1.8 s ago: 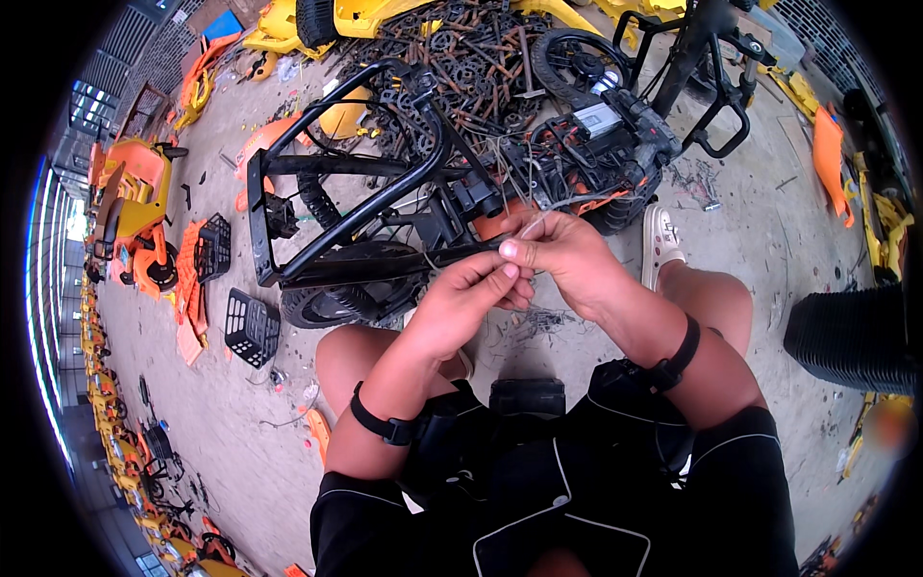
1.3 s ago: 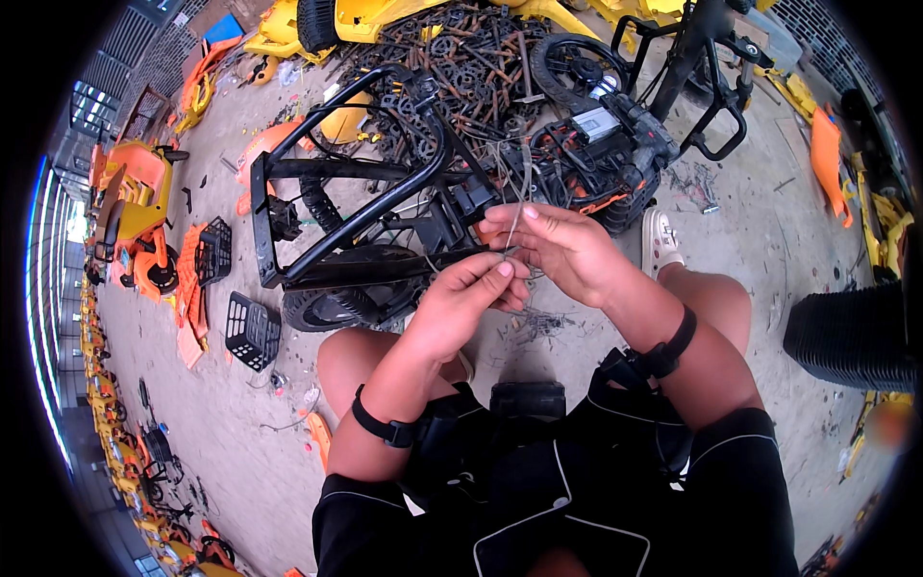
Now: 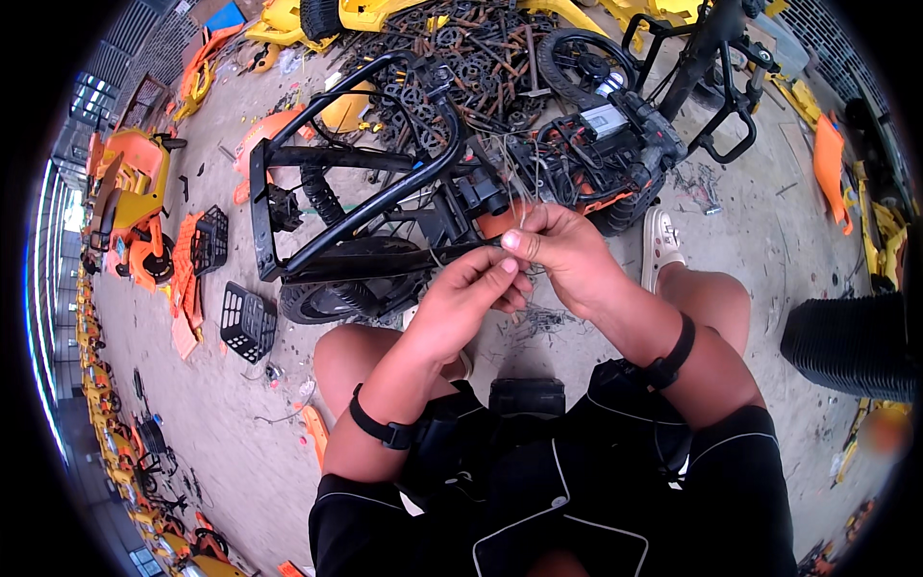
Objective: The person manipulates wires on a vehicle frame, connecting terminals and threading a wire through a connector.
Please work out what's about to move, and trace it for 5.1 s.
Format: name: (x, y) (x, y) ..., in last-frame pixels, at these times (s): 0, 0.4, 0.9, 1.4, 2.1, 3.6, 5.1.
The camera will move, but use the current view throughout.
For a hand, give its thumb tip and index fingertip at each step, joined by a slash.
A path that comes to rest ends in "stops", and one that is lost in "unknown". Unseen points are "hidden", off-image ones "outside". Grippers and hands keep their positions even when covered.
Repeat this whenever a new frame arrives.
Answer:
left hand: (510, 262)/(524, 270) (505, 254)/(522, 265) (510, 256)/(527, 263) (516, 258)/(530, 263) (514, 267)/(516, 254) (511, 265)/(520, 265) (514, 266)/(526, 262)
right hand: (509, 235)/(521, 239) (514, 230)/(497, 236) (515, 240)/(513, 239) (526, 217)/(506, 225) (511, 245)/(509, 243) (527, 231)/(497, 232) (530, 206)/(536, 218)

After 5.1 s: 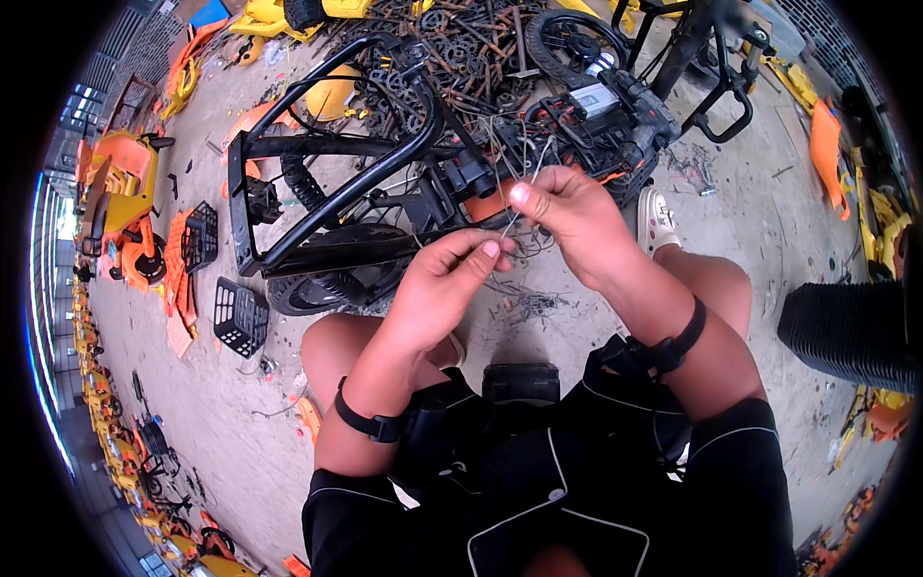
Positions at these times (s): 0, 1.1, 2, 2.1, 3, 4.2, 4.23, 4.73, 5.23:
thin multi-strand cable with grey sheath: (512, 221) (475, 243) (446, 244) (451, 245) (453, 280) (486, 258) (488, 257) (515, 232) (526, 237)
left hand: (498, 250)/(512, 246) (456, 219)/(476, 212) (213, 291)/(217, 278) (210, 300)/(212, 285) (215, 311)/(218, 302) (208, 306)/(223, 301) (207, 304)/(223, 301) (249, 298)/(257, 283) (236, 300)/(228, 282)
right hand: (513, 186)/(520, 199) (492, 269)/(469, 234) (518, 235)/(510, 245) (523, 231)/(525, 238) (571, 256)/(579, 248) (549, 247)/(550, 247) (552, 242)/(552, 242) (579, 200)/(575, 203) (590, 209)/(589, 210)

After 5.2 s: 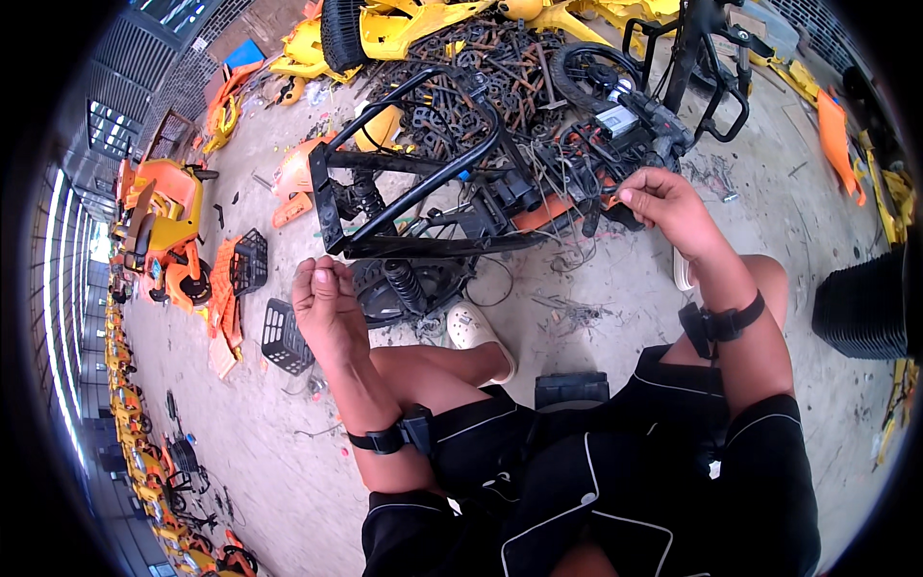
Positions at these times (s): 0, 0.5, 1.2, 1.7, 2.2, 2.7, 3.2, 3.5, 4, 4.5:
thin multi-strand cable with grey sheath: (574, 213) (573, 216) (576, 216) (574, 212) (574, 211) (579, 197) (579, 208) (549, 221) (555, 213) (546, 221)
left hand: (318, 275)/(311, 260) (305, 275)/(305, 270) (307, 265)/(315, 266) (303, 265)/(315, 269) (292, 272)/(312, 254) (306, 264)/(316, 238) (364, 252)/(362, 236) (519, 242)/(519, 219) (530, 247)/(543, 253) (456, 231)/(477, 231)
right hand: (621, 195)/(621, 197) (622, 205)/(621, 204) (623, 215)/(625, 207) (621, 207)/(625, 206) (611, 207)/(614, 202) (615, 172)/(613, 172) (614, 186)/(613, 184) (570, 227)/(571, 227) (574, 204)/(574, 203) (566, 234)/(565, 229)

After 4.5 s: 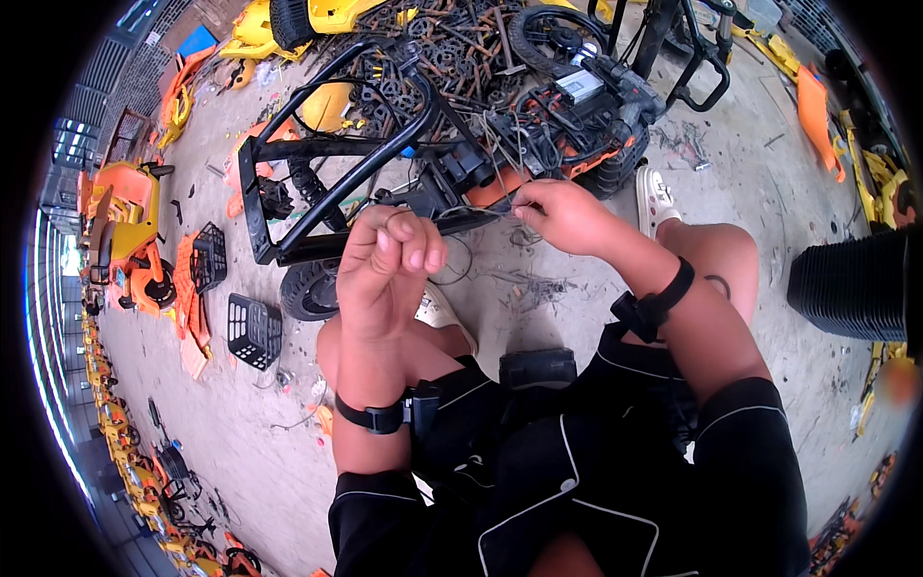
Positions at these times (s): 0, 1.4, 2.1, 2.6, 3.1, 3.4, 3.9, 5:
thin multi-strand cable with grey sheath: (493, 206) (540, 15) (500, 31) (527, 116) (510, 106) (483, 139) (464, 165) (497, 164)
left hand: (380, 237)/(405, 234) (128, 399)/(118, 400) (125, 432)/(120, 433) (302, 418)/(311, 430) (525, 301)/(528, 280) (487, 166)/(492, 147) (445, 159)/(466, 156) (488, 191)/(486, 184)
right hand: (521, 214)/(520, 209) outside/(684, 1) outside/(646, 6) (578, 61)/(572, 81) (599, 88)/(568, 100) (597, 122)/(579, 147) (507, 244)/(518, 247) (500, 182)/(493, 189)

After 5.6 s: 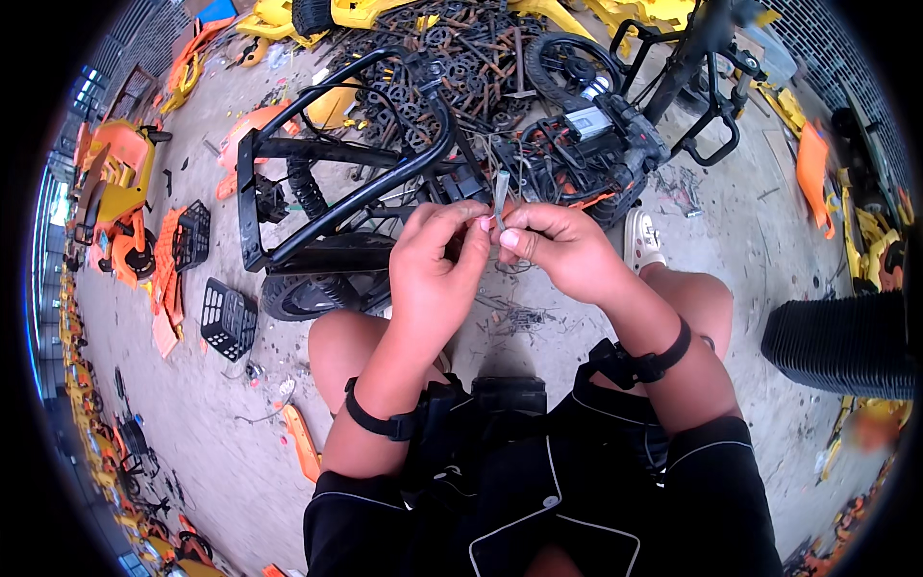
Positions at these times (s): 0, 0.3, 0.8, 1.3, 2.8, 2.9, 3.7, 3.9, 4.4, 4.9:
thin multi-strand cable with grey sheath: (499, 211) (503, 210) (509, 207) (519, 202) (530, 201) (515, 210) (493, 219) (497, 213) (501, 214) (504, 226)
left hand: (482, 224)/(480, 210) (477, 223)/(472, 216) (473, 223)/(487, 218) (410, 211)/(426, 201) (438, 299)/(428, 262) (453, 291)/(445, 247) (489, 238)/(479, 233) (493, 228)/(492, 224) (494, 233)/(493, 227) (507, 255)/(496, 252)
right hand: (503, 238)/(498, 242) (506, 237)/(501, 244) (516, 230)/(511, 233) (541, 209)/(535, 206) (592, 177)/(585, 165) (557, 204)/(554, 192) (502, 236)/(505, 226) (506, 230)/(508, 223) (516, 235)/(515, 220) (510, 244)/(503, 223)

